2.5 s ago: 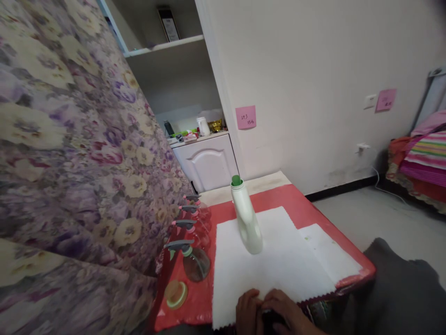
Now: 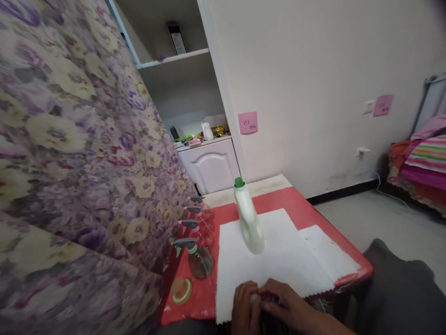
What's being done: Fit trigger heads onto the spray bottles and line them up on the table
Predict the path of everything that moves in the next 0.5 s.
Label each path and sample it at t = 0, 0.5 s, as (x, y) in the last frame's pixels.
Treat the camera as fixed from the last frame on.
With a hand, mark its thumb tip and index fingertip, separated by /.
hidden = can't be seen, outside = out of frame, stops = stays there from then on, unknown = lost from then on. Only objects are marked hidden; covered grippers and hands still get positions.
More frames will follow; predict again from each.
left hand: (258, 297)/(261, 293) (203, 260)/(229, 270)
right hand: (266, 306)/(261, 300) (263, 230)/(263, 271)

